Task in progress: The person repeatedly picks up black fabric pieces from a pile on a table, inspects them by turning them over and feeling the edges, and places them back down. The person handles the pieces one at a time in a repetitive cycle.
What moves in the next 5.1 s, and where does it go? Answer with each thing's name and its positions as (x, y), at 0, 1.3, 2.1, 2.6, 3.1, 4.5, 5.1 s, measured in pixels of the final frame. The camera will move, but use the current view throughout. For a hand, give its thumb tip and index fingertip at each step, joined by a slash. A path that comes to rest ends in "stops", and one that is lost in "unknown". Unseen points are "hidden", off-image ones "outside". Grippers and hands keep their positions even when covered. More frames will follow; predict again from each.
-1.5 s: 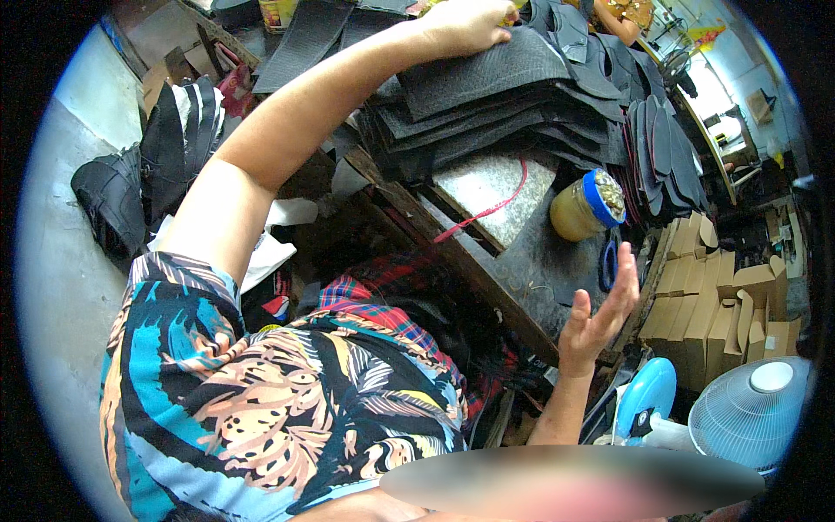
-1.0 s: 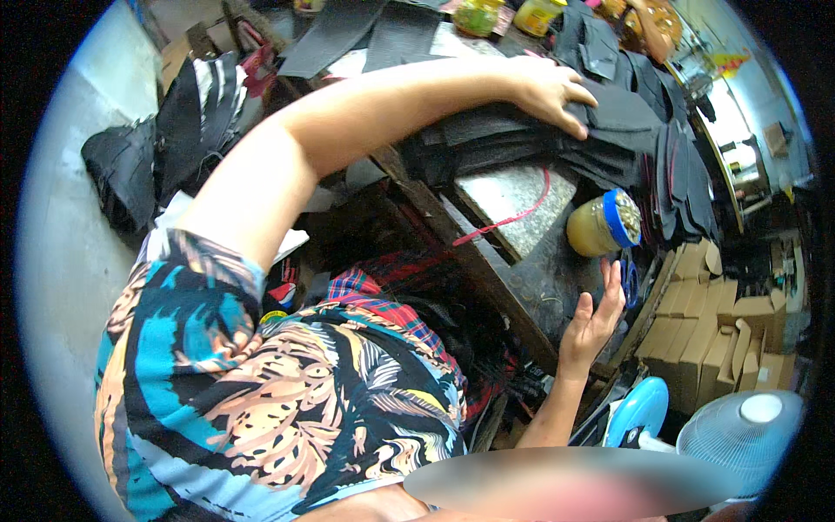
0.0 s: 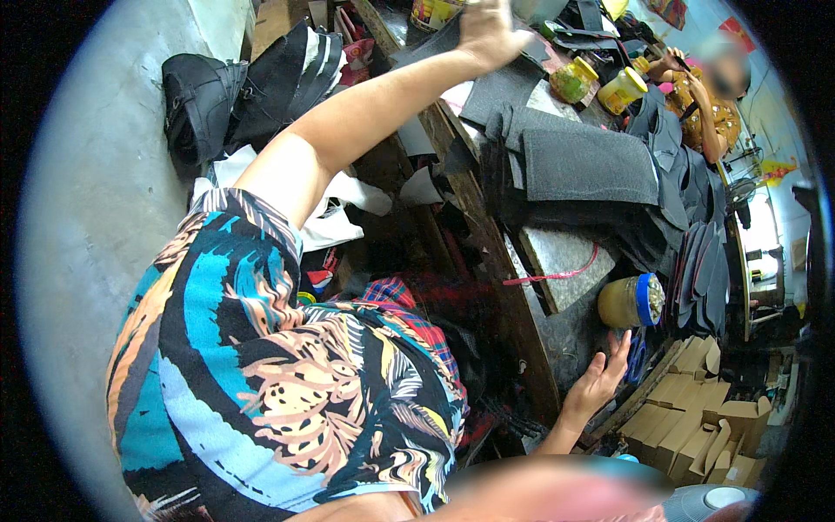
black fabric piece: (437, 47) (612, 290) (595, 303) (597, 311) (612, 299) (581, 155) (580, 167)
left hand: (528, 33)/outside (611, 297)/(622, 247) (595, 296)/(614, 249) (598, 286)/(609, 255) (587, 317)/(606, 266) (654, 146)/(666, 131) (643, 314)/(672, 286)
right hand: (604, 352)/(630, 331) (633, 317)/(636, 298) (605, 328)/(616, 308) (615, 342)/(621, 325) (597, 325)/(611, 308) (625, 370)/(630, 348) (668, 422)/(652, 338)

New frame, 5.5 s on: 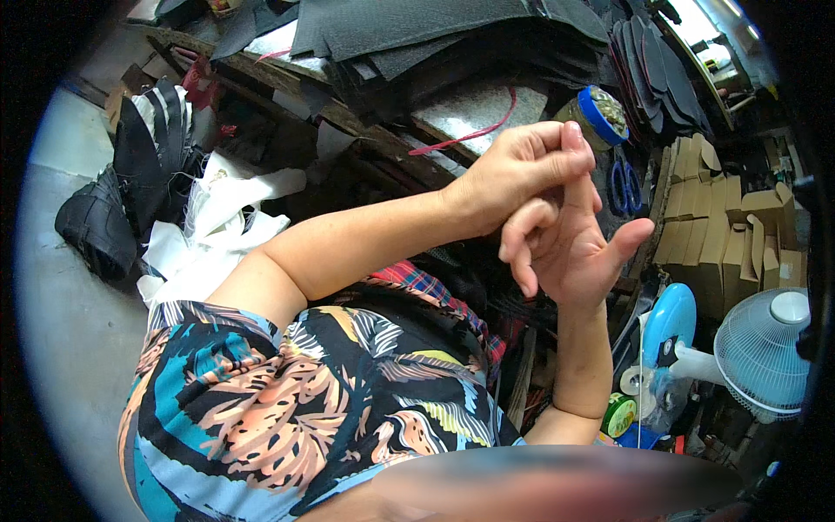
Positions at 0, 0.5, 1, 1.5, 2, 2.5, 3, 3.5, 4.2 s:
black fabric piece: (254, 23) (254, 23) (254, 23) (254, 23) (254, 23) (254, 23) (254, 23) (254, 23) outside
left hand: (586, 155)/(585, 168) (557, 114)/(556, 142) (532, 91)/(540, 142) (534, 92)/(524, 155) (535, 186)/(523, 168) (530, 142)/(528, 138) (511, 124)/(499, 145) (452, 174)/(493, 119) outside
right hand: (678, 230)/(556, 124) (645, 195)/(537, 113) (657, 197)/(527, 113) (482, 251)/(513, 134) (594, 241)/(522, 170) (662, 199)/(525, 139) (671, 180)/(573, 119) (648, 185)/(626, 144) (603, 210)/(589, 165)

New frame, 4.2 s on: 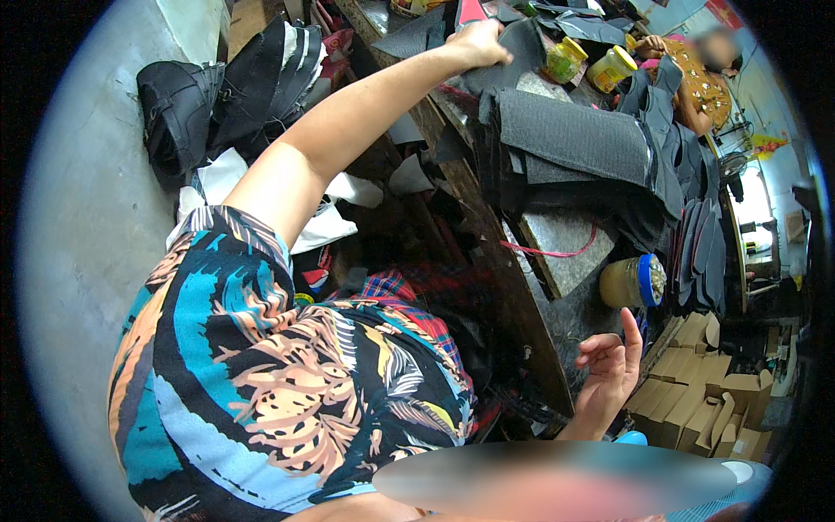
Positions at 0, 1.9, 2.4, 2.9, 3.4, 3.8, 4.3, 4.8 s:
black fabric piece: (506, 59) (604, 281) (599, 283) (602, 288) (614, 262) (624, 261) (572, 159) (572, 159)
red string: (562, 254) (562, 254) (562, 254) (562, 254) (562, 254) (562, 254) (562, 254) (616, 255)
left hand: (511, 62)/(502, 41) (588, 314)/(596, 290) (586, 300)/(595, 284) (576, 276)/(586, 264) (574, 303)/(595, 275) (639, 251)/(680, 215) (646, 132)/(650, 110) (472, 89)/(488, 84)
right hand: (620, 348)/(623, 310) (607, 314)/(613, 292) (607, 311)/(605, 287) (616, 320)/(612, 297) (602, 322)/(602, 294) (704, 294)/(705, 274) (549, 278)/(562, 241) (641, 262)/(639, 255)

